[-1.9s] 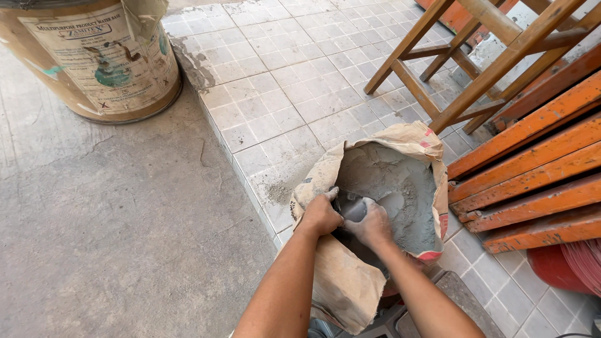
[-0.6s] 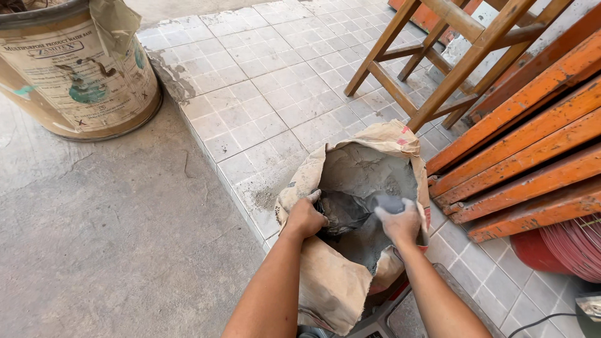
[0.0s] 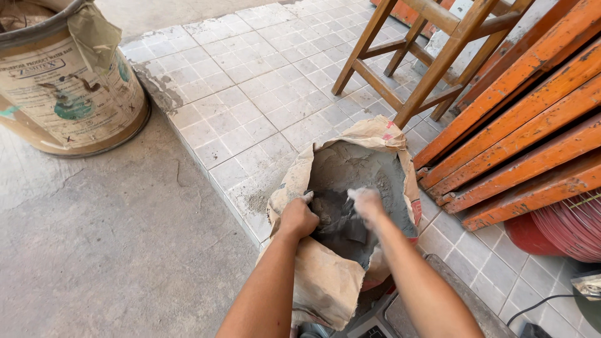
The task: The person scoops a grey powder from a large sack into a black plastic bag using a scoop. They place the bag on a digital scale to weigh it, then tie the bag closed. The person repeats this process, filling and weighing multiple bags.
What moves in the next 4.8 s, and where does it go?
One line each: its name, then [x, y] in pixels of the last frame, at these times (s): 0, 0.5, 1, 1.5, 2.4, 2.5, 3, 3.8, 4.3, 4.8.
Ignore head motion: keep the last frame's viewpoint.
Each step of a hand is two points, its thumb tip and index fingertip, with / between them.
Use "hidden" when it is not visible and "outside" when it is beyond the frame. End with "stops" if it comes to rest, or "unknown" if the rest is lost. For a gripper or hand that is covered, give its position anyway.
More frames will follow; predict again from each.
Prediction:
black plastic bag: [336, 216] [338, 217] [336, 216] [339, 219] [337, 216] [337, 217] [325, 231] [332, 218] [340, 218] [349, 216]
grey plastic scoop cup: hidden hidden hidden hidden [374, 220] [376, 211] [335, 200] [373, 226] [355, 255] hidden
left hand: [310, 216]/[313, 193] [305, 205]/[315, 191] [303, 208]/[308, 186] [316, 208]/[325, 201] [319, 218]/[322, 193] [321, 218]/[324, 193] [321, 213]/[322, 189] [318, 212]/[318, 191] [317, 211]/[329, 196] [337, 182]/[334, 186]
right hand: [351, 198]/[349, 198] [358, 192]/[361, 199] [358, 248]/[359, 219] [371, 224]/[376, 212] [381, 219]/[388, 211] [386, 208]/[392, 203] [331, 218]/[350, 187] [365, 236]/[382, 216] [352, 198]/[354, 197] [371, 195]/[371, 196]

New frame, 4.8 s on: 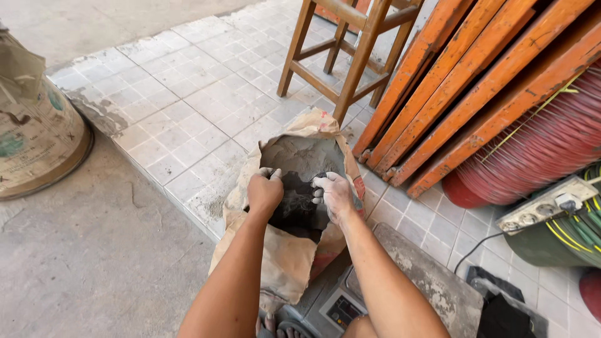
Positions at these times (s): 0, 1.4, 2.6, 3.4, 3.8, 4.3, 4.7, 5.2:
black plastic bag: [298, 202] [302, 206] [405, 226] [444, 291] [443, 296] [446, 298] [441, 281] [362, 203]
left hand: [280, 172]/[280, 177] [287, 177]/[288, 178] [396, 172]/[401, 181] [454, 259]/[439, 250] [454, 273]/[437, 263] [453, 286]/[430, 269] [455, 240]/[446, 242] [357, 169]/[355, 169]
right hand: [315, 179]/[316, 181] [326, 183]/[324, 181] [453, 198]/[448, 202] [489, 286]/[493, 284] [480, 293]/[482, 283] [485, 298]/[491, 291] [486, 264]/[479, 264] [410, 167]/[408, 173]

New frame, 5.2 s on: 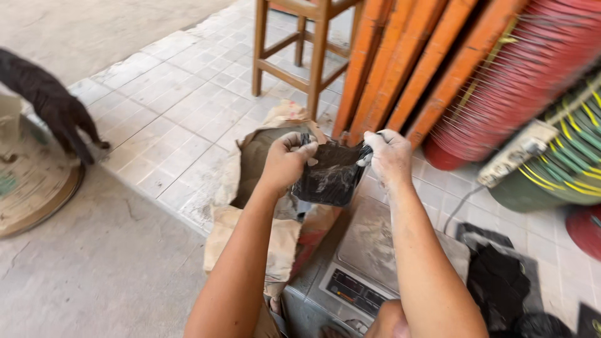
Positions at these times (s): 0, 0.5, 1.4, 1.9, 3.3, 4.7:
black plastic bag: [328, 176] [267, 199] [263, 189] [264, 189] [269, 188] [259, 202]
grey plastic scoop cup: hidden [300, 214] [300, 173] [307, 180] [299, 180] [253, 175]
left hand: [316, 144]/[316, 145] [245, 182]/[241, 184] [254, 178]/[254, 178] [257, 181]/[257, 180] [262, 183]/[258, 173] [235, 172]/[247, 172]
right hand: [365, 135]/[365, 141] [286, 171]/[288, 176] [302, 186]/[309, 162] [309, 188]/[306, 181] [310, 177]/[323, 167] [265, 193]/[266, 164]

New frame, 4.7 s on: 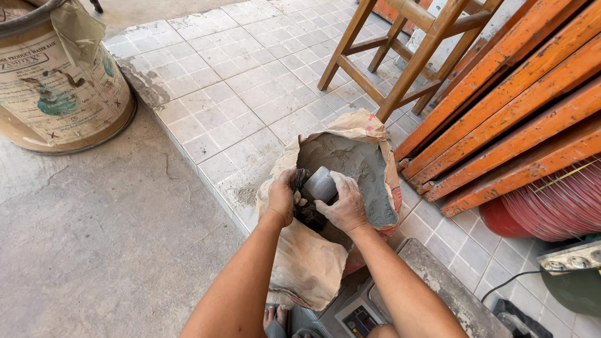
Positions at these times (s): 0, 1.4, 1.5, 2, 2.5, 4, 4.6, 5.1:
black plastic bag: [308, 208] [314, 197] [314, 197] [318, 203] [333, 191] [478, 327] [477, 323] [475, 323]
grey plastic scoop cup: [320, 184] [351, 183] [355, 201] [344, 238] stops
left hand: [294, 170]/[304, 173] [296, 169]/[303, 172] [298, 169]/[305, 171] [312, 174]/[314, 177] [317, 164]/[313, 160] [478, 291]/[467, 279] [496, 311]/[468, 280] [488, 307]/[470, 280]
right hand: [319, 201]/[331, 173] [359, 182]/[362, 186] [357, 199]/[371, 196] [323, 187]/[328, 187] [359, 169]/[354, 181] [536, 336]/outside [506, 328]/[529, 317] [510, 328]/[530, 320]

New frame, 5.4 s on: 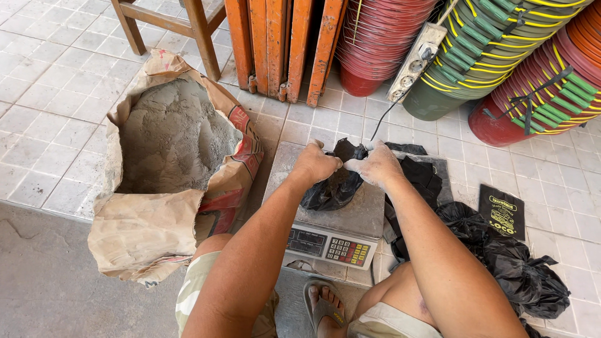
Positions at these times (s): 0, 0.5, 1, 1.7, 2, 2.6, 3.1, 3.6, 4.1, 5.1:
black plastic bag: [333, 178] [324, 160] [197, 123] [158, 168] [158, 167] [156, 185] [146, 184] [143, 188] [158, 180] [158, 182]
grey plastic scoop cup: [198, 181] [198, 181] [198, 181] [218, 177] [219, 172] [124, 164] [149, 164] [153, 172] [147, 150] [148, 162]
left hand: [337, 161]/[321, 149] [302, 126]/[299, 118] [150, 89]/[144, 75] [120, 177]/[122, 168] [125, 176]/[121, 162] [126, 176]/[126, 163] [127, 180]/[129, 164] [116, 184]/[118, 165] [120, 178]/[122, 164] [126, 173]/[128, 160]
right hand: [349, 166]/[366, 150] [358, 131]/[359, 135] [233, 71]/[236, 78] [227, 187]/[231, 173] [225, 170]/[225, 158] [121, 186]/[147, 154] [156, 178]/[171, 154] [152, 185]/[165, 172] [155, 145]/[174, 137] [147, 171]/[167, 147]

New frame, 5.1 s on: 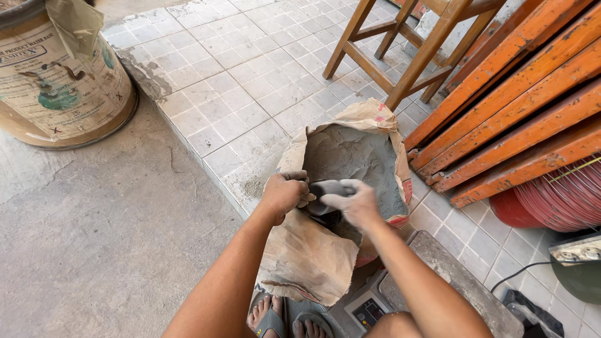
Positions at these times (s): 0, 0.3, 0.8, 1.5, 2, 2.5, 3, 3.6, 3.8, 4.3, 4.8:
black plastic bag: [321, 210] [314, 207] [317, 209] [308, 206] [320, 212] [320, 201] [323, 202] [331, 202] [346, 194] [403, 224] [494, 302]
grey plastic scoop cup: [330, 192] [321, 191] [322, 192] [313, 193] [324, 192] [380, 162] [353, 231] [354, 231] [354, 231] hidden hidden
left hand: [308, 190]/[307, 176] [305, 197]/[308, 182] [304, 196]/[306, 178] [302, 195]/[303, 178] [301, 193]/[301, 178] [301, 191]/[301, 179] [302, 191]/[302, 179] [319, 177]/[323, 162] [331, 167]/[337, 145] [408, 182]/[415, 163] [497, 256]/[496, 240]
right hand: [321, 197]/[341, 183] [313, 203]/[333, 184] [314, 196]/[331, 186] [303, 208]/[316, 190] [328, 189]/[342, 181] [379, 177]/[388, 155] [352, 217]/[357, 203] [364, 190]/[362, 191] [385, 181]/[373, 174] [466, 200]/[464, 192] [558, 296]/[558, 287]

